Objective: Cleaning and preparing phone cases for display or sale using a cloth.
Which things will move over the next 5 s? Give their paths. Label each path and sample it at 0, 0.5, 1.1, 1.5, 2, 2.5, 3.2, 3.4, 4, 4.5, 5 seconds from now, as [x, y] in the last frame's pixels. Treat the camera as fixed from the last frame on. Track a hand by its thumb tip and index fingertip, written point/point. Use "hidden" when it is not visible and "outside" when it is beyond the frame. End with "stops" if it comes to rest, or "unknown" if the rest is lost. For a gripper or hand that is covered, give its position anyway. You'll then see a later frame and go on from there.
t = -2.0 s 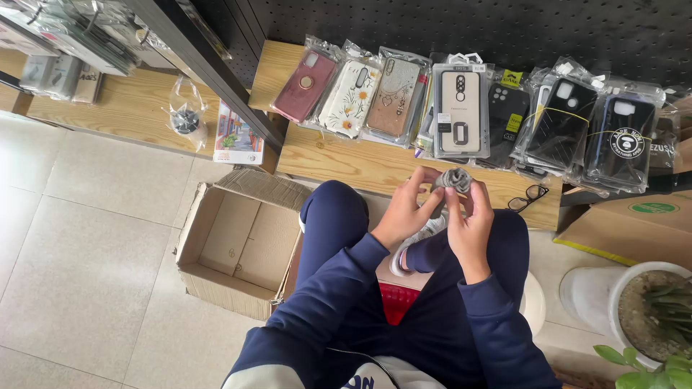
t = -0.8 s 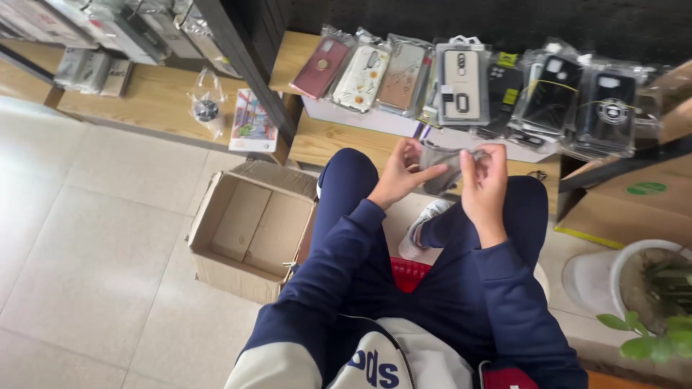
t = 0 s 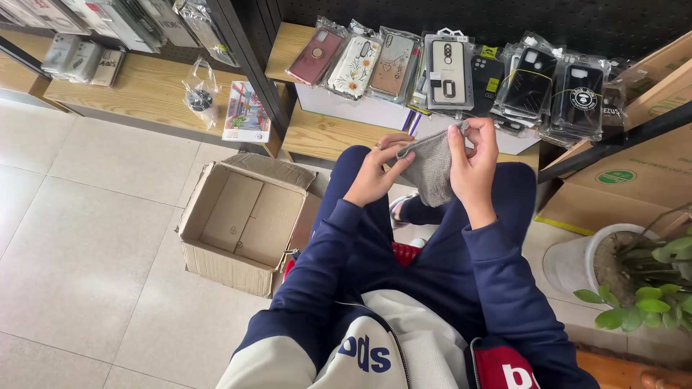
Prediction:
gray cleaning cloth: [432, 165] [416, 158] [423, 163] [414, 166] [417, 173] [418, 177] [416, 176] [418, 176] [411, 167] [412, 189] [429, 178]
left hand: [413, 159]/[413, 160] [403, 138]/[410, 141] [417, 168]/[406, 131] [407, 162]/[391, 132] [409, 180]/[409, 159] [405, 168]/[405, 162] [402, 157]/[405, 156] [413, 162]/[405, 163] [412, 162]/[402, 153] [423, 183]/[421, 176] [417, 168]/[420, 177]
right hand: [455, 127]/[463, 129] [447, 137]/[442, 133] [433, 160]/[432, 150] [425, 175]/[434, 152] [423, 183]/[437, 154] [436, 169]/[438, 165] [434, 163]/[443, 156] [432, 168]/[443, 159] [422, 169]/[432, 156] [424, 173]/[424, 171] [442, 164]/[445, 163]

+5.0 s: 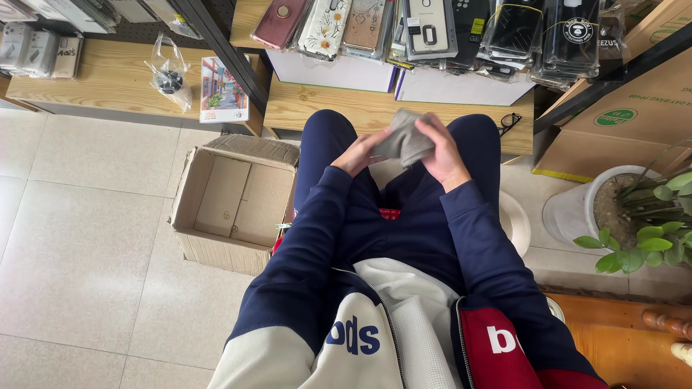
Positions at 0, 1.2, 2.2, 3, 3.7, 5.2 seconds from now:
gray cleaning cloth: [404, 138] [395, 136] [388, 123] [420, 131] [413, 137] [419, 136]
pink phone case with ring in plastic sleeve: [281, 19] [281, 19] [281, 19] [281, 19] [279, 7] [386, 141]
left hand: [391, 128]/[396, 139] [365, 118]/[382, 121] [386, 123]/[381, 106] [280, 51]/[278, 57] [267, 29]/[269, 34] [379, 162]/[380, 140]
right hand: [416, 121]/[420, 120] [431, 118]/[421, 121] [406, 117]/[391, 132] [432, 115]/[418, 114] [425, 119]/[409, 123] [408, 131]/[421, 133]

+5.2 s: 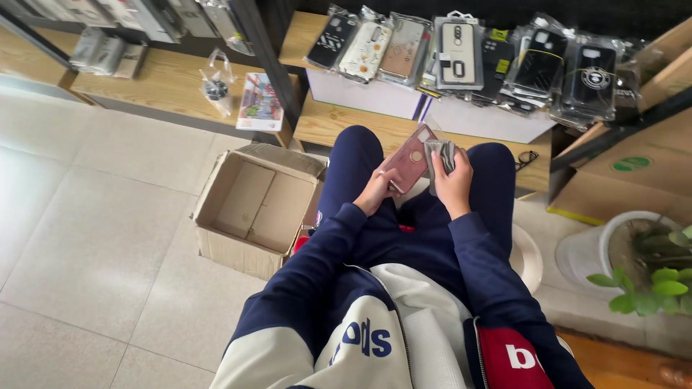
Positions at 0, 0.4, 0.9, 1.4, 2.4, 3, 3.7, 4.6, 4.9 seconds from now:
gray cleaning cloth: [441, 158] [441, 155] [445, 154] [445, 155] [438, 155] [450, 149] [446, 150] [424, 157] [433, 154]
pink phone case with ring in plastic sleeve: [410, 159] [411, 159] [410, 159] [408, 160] [407, 150] [410, 155] [417, 164] [403, 145] [406, 147]
left hand: [400, 179]/[403, 159] [398, 174]/[404, 160] [397, 175]/[402, 165] [397, 176]/[400, 169] [395, 170]/[399, 153] [397, 176]/[401, 160] [404, 179]/[413, 171] [392, 168]/[394, 156] [393, 169]/[396, 156]
right hand: [431, 152]/[443, 155] [429, 149]/[441, 154] [435, 146]/[446, 151] [433, 147]/[445, 152] [422, 151]/[435, 152] [438, 146]/[449, 147] [438, 152]/[449, 150] [417, 163]/[427, 161] [424, 159]/[430, 155]

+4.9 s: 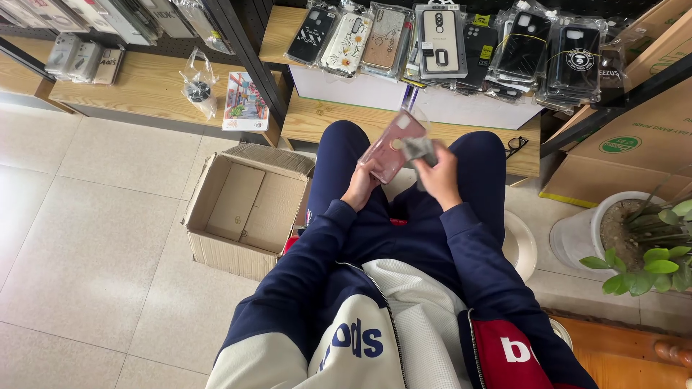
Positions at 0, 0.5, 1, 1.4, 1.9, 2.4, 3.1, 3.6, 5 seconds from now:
gray cleaning cloth: [419, 151] [419, 151] [431, 144] [435, 144] [421, 151] [421, 149] [437, 145] [428, 146] [446, 143]
pink phone case with ring in plastic sleeve: [391, 146] [396, 153] [398, 152] [396, 150] [401, 161] [397, 163] [407, 166] [399, 150] [405, 159]
left hand: [380, 168]/[384, 154] [386, 172]/[391, 154] [393, 170]/[400, 150] [387, 166]/[389, 152] [400, 176]/[409, 163] [391, 182]/[401, 148] [401, 183]/[414, 179] [387, 177]/[390, 149] [388, 178]/[398, 154]
right hand: [411, 157]/[417, 152] [412, 157]/[419, 153] [422, 148]/[432, 146] [424, 146]/[434, 145] [413, 155]/[418, 150] [416, 154]/[421, 149] [431, 148]/[439, 145] [420, 151]/[429, 149] [436, 145]/[444, 138]

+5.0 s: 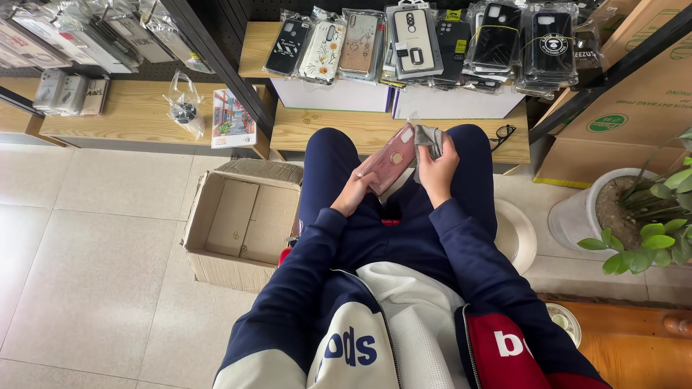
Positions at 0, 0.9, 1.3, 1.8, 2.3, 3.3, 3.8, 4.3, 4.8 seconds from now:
gray cleaning cloth: [429, 140] [397, 154] [396, 153] [397, 151] [414, 146] [411, 146] [383, 169] [383, 170] [410, 147]
pink phone case with ring in plastic sleeve: [391, 160] [379, 149] [376, 147] [372, 146] [386, 152] [388, 162] [382, 149] [376, 142] [381, 149]
left hand: [376, 181]/[384, 156] [377, 171]/[379, 144] [366, 162]/[367, 140] [359, 158]/[363, 146] [375, 168]/[377, 152] [382, 181]/[390, 149] [381, 186]/[378, 150] [364, 153]/[373, 141] [362, 152]/[377, 149]
right hand: [419, 143]/[427, 136] [393, 158]/[395, 153] [392, 158]/[397, 154] [391, 157]/[396, 150] [405, 149]/[413, 144] [406, 149]/[411, 143] [382, 177]/[375, 165] [382, 177]/[378, 168] [403, 152]/[408, 144]

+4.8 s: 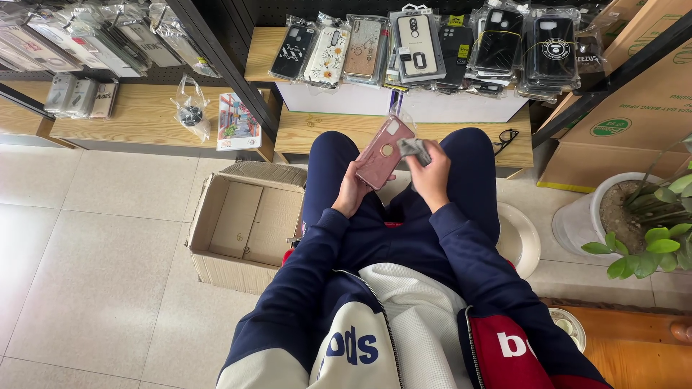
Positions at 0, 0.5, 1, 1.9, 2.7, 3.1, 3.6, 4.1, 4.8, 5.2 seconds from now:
gray cleaning cloth: [413, 150] [415, 149] [416, 148] [410, 153] [394, 165] [405, 155] [430, 146] [413, 147] [397, 163] [422, 146]
pink phone case with ring in plastic sleeve: [384, 152] [382, 151] [384, 154] [384, 149] [374, 152] [381, 151] [398, 167] [396, 170] [393, 168] [400, 173]
left hand: [365, 155]/[380, 153] [358, 154]/[376, 155] [361, 155]/[379, 153] [384, 164]/[379, 153] [362, 151]/[360, 140] [389, 178]/[370, 144] [397, 194]/[390, 154] [394, 192]/[391, 154] [386, 189]/[384, 156] [392, 190]/[393, 158]
right hand: [406, 155]/[411, 148] [406, 152]/[412, 148] [406, 151]/[414, 147] [401, 158]/[403, 153] [391, 170]/[392, 160] [398, 162]/[402, 157] [424, 148]/[430, 144] [407, 151]/[406, 138] [395, 166]/[390, 157] [420, 151]/[422, 143]

